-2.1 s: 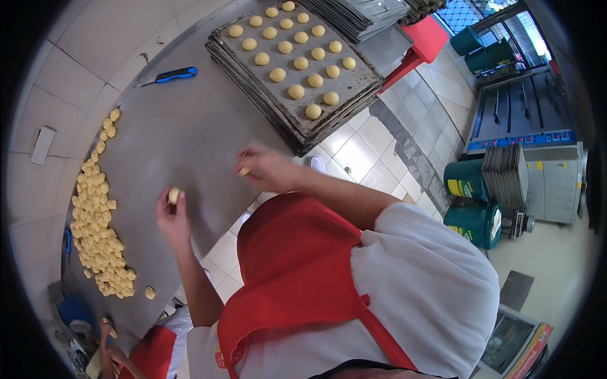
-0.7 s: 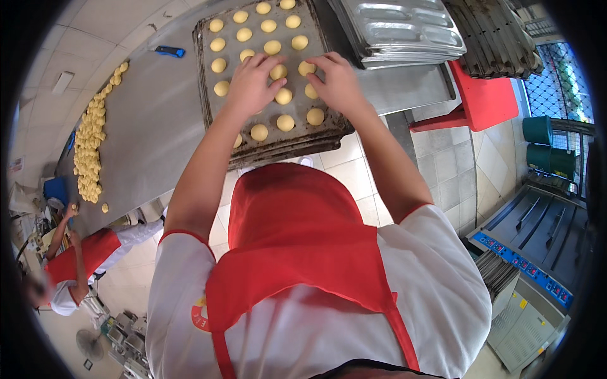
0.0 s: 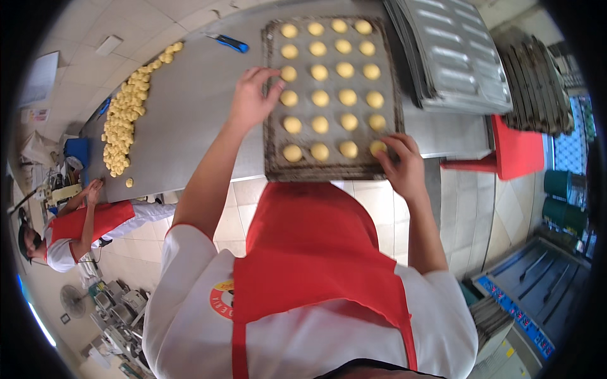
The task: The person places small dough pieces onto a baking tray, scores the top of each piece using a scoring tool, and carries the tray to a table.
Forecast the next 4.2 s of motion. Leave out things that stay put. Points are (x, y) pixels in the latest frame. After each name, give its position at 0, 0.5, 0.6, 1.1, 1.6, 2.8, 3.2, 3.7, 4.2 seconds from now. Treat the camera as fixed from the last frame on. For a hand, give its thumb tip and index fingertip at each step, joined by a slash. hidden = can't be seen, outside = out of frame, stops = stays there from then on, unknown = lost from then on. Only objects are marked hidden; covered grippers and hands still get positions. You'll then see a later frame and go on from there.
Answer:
blue-handled scoring knife: (228, 43) (231, 57) (218, 49) (379, 87) (323, 153) (389, 150) (389, 122) (382, 122) (325, 118)
left hand: (280, 86)/(277, 70) (226, 59)/(235, 48) (217, 56)/(219, 46) (291, 155)/(279, 129) (300, 168)/(285, 127) (379, 158)/(391, 123) (373, 134)/(381, 97) (347, 141)/(352, 98) (310, 139)/(302, 96)
right hand: (381, 154)/(385, 139) (364, 165)/(367, 156) (331, 159)/(333, 148) (372, 102)/(365, 97) (344, 161)/(305, 155) (419, 159)/(388, 149) (422, 133)/(394, 120) (413, 131)/(383, 120) (363, 126)/(324, 119)

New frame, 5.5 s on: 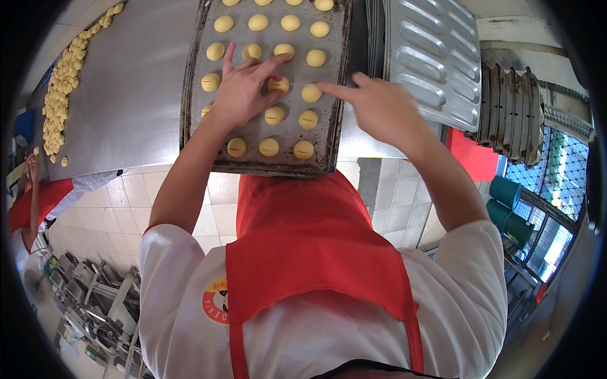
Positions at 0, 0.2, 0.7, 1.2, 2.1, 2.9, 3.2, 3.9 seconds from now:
blue-handled scoring knife: (317, 86) (322, 89) (341, 59) (320, 50) (232, 22) (299, 19) (330, 23) outside
left hand: (276, 95)/(287, 56) (312, 102)/(327, 60) (310, 72)/(322, 29) (287, 70)/(295, 19) (236, 37)/outside (292, 36)/outside (320, 38)/outside (310, 10)/outside
right hand: (363, 101)/(325, 87) (366, 105)/(325, 89) (379, 77)/(351, 61) (360, 70)/(326, 52) (280, 31)/(241, 19) (348, 33)/(312, 18) (379, 36)/(346, 23) (363, 9)/outside

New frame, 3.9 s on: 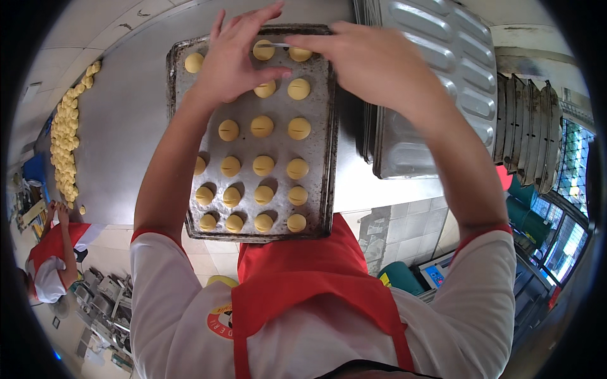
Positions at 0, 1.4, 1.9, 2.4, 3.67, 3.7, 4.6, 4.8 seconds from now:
blue-handled scoring knife: (285, 45) (351, 160) (200, 104) (193, 111) (207, 215) (208, 224) (234, 209) (234, 233)
left hand: (286, 61)/(288, 5) (179, 172)/(172, 161) (176, 87)/(193, 40) (199, 79)/(231, 58) (204, 189)/(239, 196) (204, 187)/(239, 194) (228, 210)/(275, 212) (222, 191)/(269, 194)
right hand: (347, 58)/(305, 43) (339, 165)/(341, 163) (203, 153)/(207, 106) (188, 164)/(198, 121) (207, 253)/(211, 224) (209, 259)/(212, 230) (231, 245)/(238, 214) (230, 270)/(236, 239)

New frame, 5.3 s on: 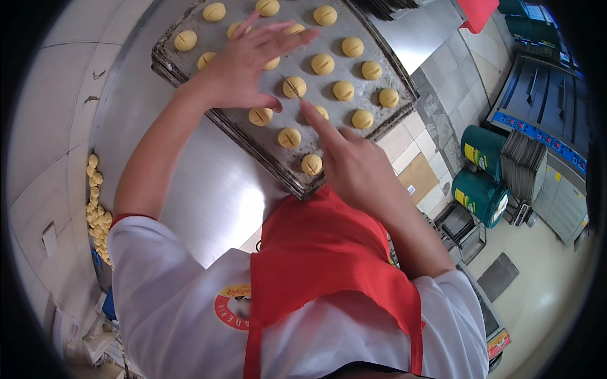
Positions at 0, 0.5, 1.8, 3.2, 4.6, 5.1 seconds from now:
blue-handled scoring knife: (301, 99) (245, 32) (301, 42) (381, 150) (331, 14) (310, 4)
left hand: (277, 89)/(319, 34) (244, 51)/outside (258, 22)/outside (346, 124)/(387, 99) (322, 32)/outside (271, 8)/outside
right hand: (329, 153)/(309, 104) (277, 78)/(257, 38) (331, 84)/(307, 45) (394, 186)/(385, 150) (353, 68)/(340, 22) (334, 42)/(316, 11)

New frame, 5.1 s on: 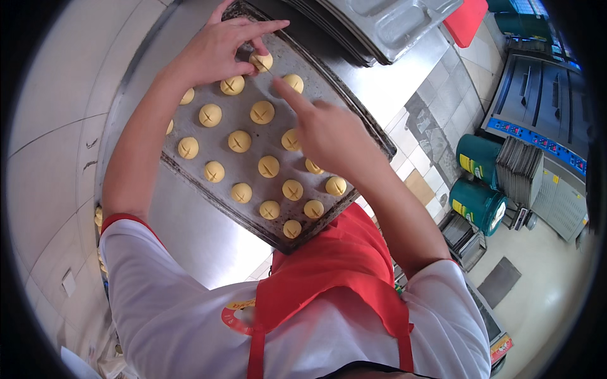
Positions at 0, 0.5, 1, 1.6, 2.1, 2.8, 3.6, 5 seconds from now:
metal baking tray: (258, 137) (258, 137) (264, 130) (258, 130) (261, 118) (251, 136) (545, 117) outside
blue-handled scoring knife: (272, 76) (271, 82) (358, 84) (355, 86) (342, 65) (366, 125) (543, 142) (479, 12)
left hand: (238, 74)/(284, 25) (220, 47)/outside (243, 214)/(224, 201) (219, 199)/(204, 195) (209, 188)/(204, 178) (194, 194)/(197, 184) (575, 147)/(546, 83) (471, 142)/(462, 145)
right hand: (301, 116)/(280, 82) (309, 125)/(293, 82) (352, 92)/(362, 89) (342, 95)/(342, 87) (331, 74)/(330, 66) (337, 138)/(321, 122) (535, 141)/(530, 122) (471, 7)/(471, 4)

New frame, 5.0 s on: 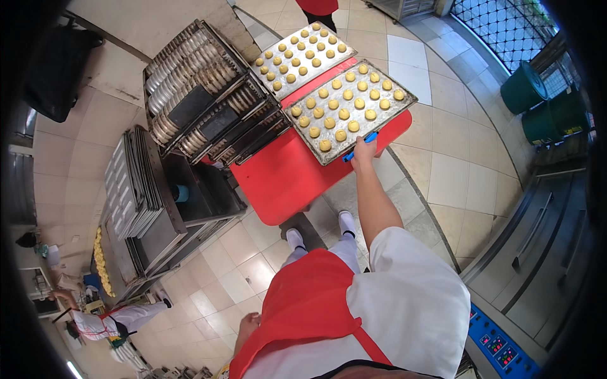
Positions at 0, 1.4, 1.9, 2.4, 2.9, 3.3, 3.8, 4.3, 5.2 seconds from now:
metal baking tray: (348, 109) (307, 132) (307, 132) (307, 132) (307, 132) (307, 132) (307, 132) (307, 132) hidden
blue-handled scoring knife: (366, 141) (198, 290) (124, 290) (112, 241) stops
green spray bottle: (44, 249) (44, 249) (44, 249) (44, 249) (42, 255) (100, 281) (110, 279) (113, 284) (95, 230)
left hand: (261, 316)/(258, 314) (192, 319)/(194, 318) (210, 345)/(215, 346) (146, 320)/(146, 320) (107, 289)/(107, 285) (104, 284)/(105, 275) (113, 283)/(114, 275) (120, 298)/(121, 296) (120, 289)/(117, 287)
right hand: (356, 136)/(366, 128) (209, 293)/(209, 282) (127, 292)/(129, 288) (82, 238)/(80, 228) (43, 251)/(38, 240) (101, 286)/(97, 272) (103, 268)/(107, 269) (107, 277)/(110, 274) (97, 228)/(95, 223)

